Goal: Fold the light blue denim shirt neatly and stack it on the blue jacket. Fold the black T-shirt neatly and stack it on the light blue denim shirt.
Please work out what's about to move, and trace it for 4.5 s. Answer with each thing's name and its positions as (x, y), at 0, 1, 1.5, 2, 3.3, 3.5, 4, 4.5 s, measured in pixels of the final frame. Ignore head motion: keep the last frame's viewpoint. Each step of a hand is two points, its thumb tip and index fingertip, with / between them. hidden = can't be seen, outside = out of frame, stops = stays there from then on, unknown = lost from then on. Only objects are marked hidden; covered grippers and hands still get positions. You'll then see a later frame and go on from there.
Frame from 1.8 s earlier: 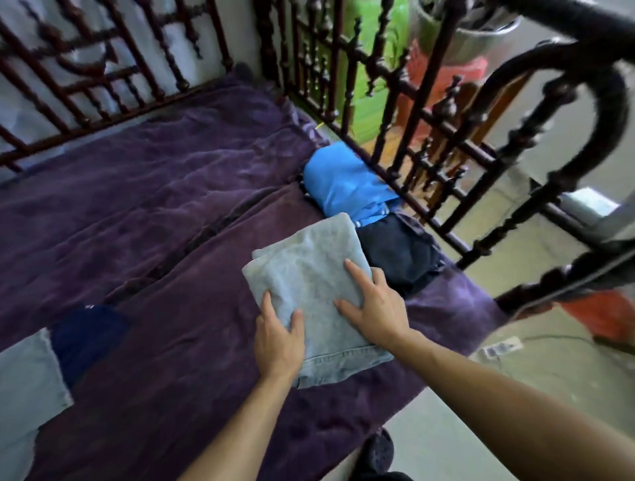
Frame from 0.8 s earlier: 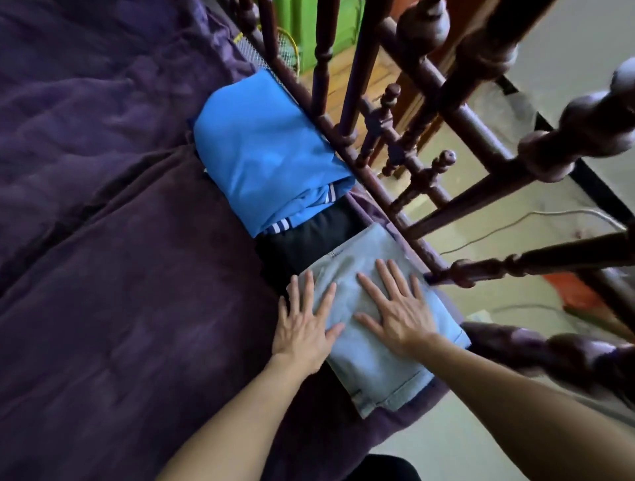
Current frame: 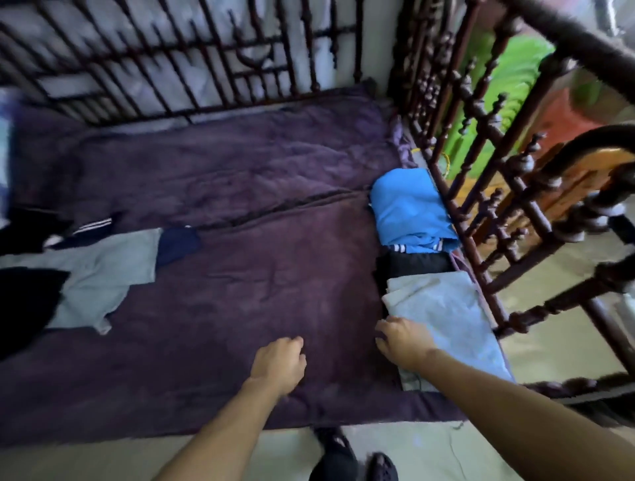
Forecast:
black T-shirt: (24, 305) (24, 305) (24, 305) (26, 339) outside outside outside outside
left hand: (303, 350)/(299, 347) outside outside outside outside outside outside outside
right hand: (376, 335)/(379, 329) outside outside outside outside outside outside outside

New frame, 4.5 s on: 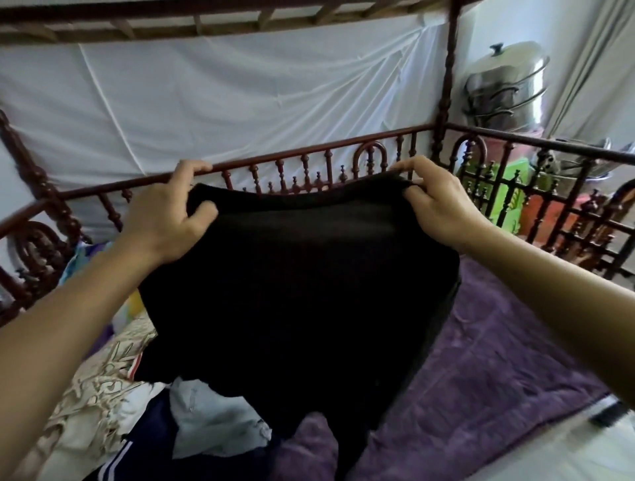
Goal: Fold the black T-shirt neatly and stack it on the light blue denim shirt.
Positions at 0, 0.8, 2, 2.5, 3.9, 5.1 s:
black T-shirt: (303, 303) (365, 313) (467, 348) (463, 345) (470, 351) (443, 343)
left hand: (214, 198)/(206, 167) (325, 218)/(317, 217) (385, 330)/(376, 328) (379, 344)/(364, 337) (468, 437)/(458, 429) (417, 349)/(404, 344)
right hand: (405, 187)/(387, 180) (458, 286)/(467, 287) (463, 294)/(459, 283) (445, 263)/(444, 263) (618, 385)/(596, 378) (440, 271)/(448, 275)

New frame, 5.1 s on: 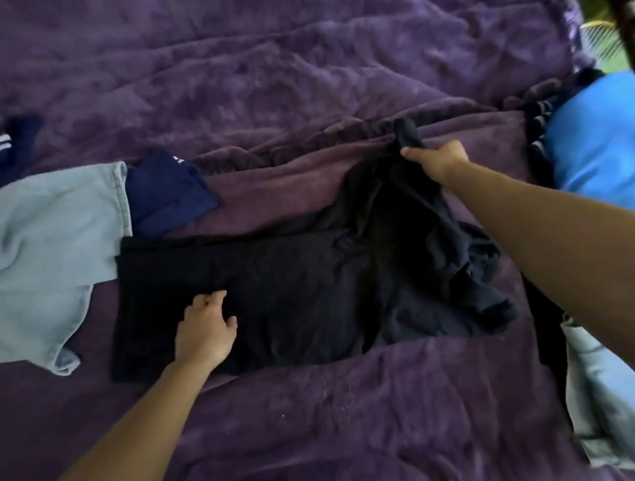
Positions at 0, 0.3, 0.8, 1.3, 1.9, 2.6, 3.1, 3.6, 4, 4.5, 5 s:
black T-shirt: (322, 288) (323, 284) (328, 277) (323, 283) (246, 309) (239, 303) (122, 339) (160, 315) (153, 316) (156, 334) outside
left hand: (232, 315)/(222, 290) (232, 285)/(221, 264) (298, 222)/(293, 202) (363, 274)/(378, 252) (212, 304)/(213, 288) (268, 347)/(282, 316) (76, 417)/(83, 396) (159, 327)/(149, 291) (176, 397)/(168, 334) (155, 367)/(172, 328) outside/(417, 347)
right hand: (402, 148)/(423, 157) (437, 111)/(439, 126) (466, 210)/(441, 211) (470, 247)/(475, 242) (289, 255)/(281, 239) (335, 285)/(341, 262) (108, 363)/(113, 321) (195, 290)/(199, 256) (202, 397)/(194, 332) (236, 353)/(214, 311) (541, 371)/(500, 397)

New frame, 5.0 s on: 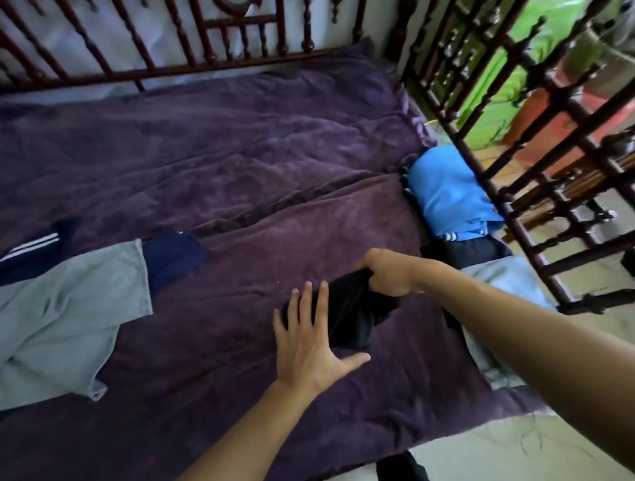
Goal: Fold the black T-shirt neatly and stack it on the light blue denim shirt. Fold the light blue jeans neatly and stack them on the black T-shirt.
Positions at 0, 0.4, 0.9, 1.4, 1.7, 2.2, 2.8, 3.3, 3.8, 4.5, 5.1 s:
black T-shirt: (347, 307) (486, 233) (486, 243) (487, 273) (478, 262) stops
light blue jeans: (62, 322) (62, 322) (62, 322) (62, 322) (62, 322) (62, 322) (62, 322) (54, 343) outside outside outside
left hand: (372, 356)/(321, 284) (456, 233)/(465, 196) (494, 283)/(508, 252) (467, 323)/(459, 302) (377, 348)/(366, 339) outside outside outside outside unknown
right hand: (376, 280)/(357, 293) (540, 213)/(523, 217) (557, 272)/(526, 246) (494, 263)/(478, 243) (428, 291)/(414, 288) (186, 395)/(189, 383) outside outside outside unknown

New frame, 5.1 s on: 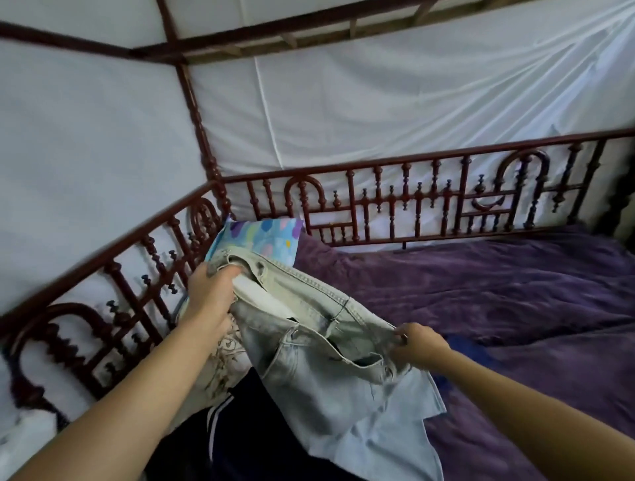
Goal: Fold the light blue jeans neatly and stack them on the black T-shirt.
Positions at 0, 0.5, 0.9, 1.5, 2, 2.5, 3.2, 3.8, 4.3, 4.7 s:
light blue jeans: (337, 372) (322, 404) (346, 380) (405, 359) (325, 270) (355, 282) (549, 407) outside (560, 465) (560, 465)
left hand: (240, 267)/(234, 261) (202, 343)/(182, 336) (275, 388)/(259, 373) (336, 364)/(333, 359) (190, 147)/(205, 134) (283, 135)/(287, 135) (580, 241)/(580, 245) outside (478, 397)/(468, 396) (403, 388)/(378, 371)
right hand: (392, 350)/(397, 341) (374, 332)/(369, 339) (318, 226)/(314, 233) (463, 186)/(454, 191) (459, 127)/(435, 135) (532, 222)/(485, 224) outside outside (633, 414)/(617, 412) (543, 428)/(531, 425)

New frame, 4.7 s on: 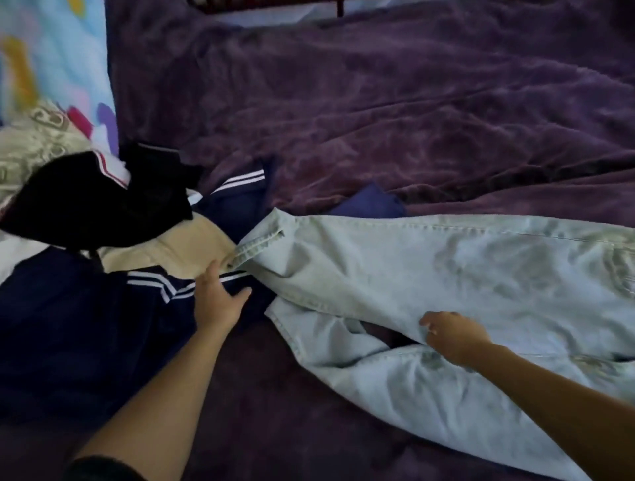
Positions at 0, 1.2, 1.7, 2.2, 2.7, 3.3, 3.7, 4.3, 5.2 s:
light blue jeans: (446, 317) (431, 319) (421, 349) (426, 348) (465, 350) (462, 293) (455, 284) (425, 289) (372, 270)
left hand: (250, 288)/(219, 263) (252, 331)/(253, 341) (200, 348)/(198, 334) (458, 465)/(464, 454) outside (438, 275)/(435, 267) (468, 274)/(464, 251) (397, 347)/(388, 326) (226, 260)/(222, 267)
right hand: (428, 332)/(418, 322) (362, 406)/(377, 397) (402, 376)/(402, 344) outside outside outside (597, 276)/(597, 249) (542, 283)/(541, 257) (349, 229)/(353, 223)

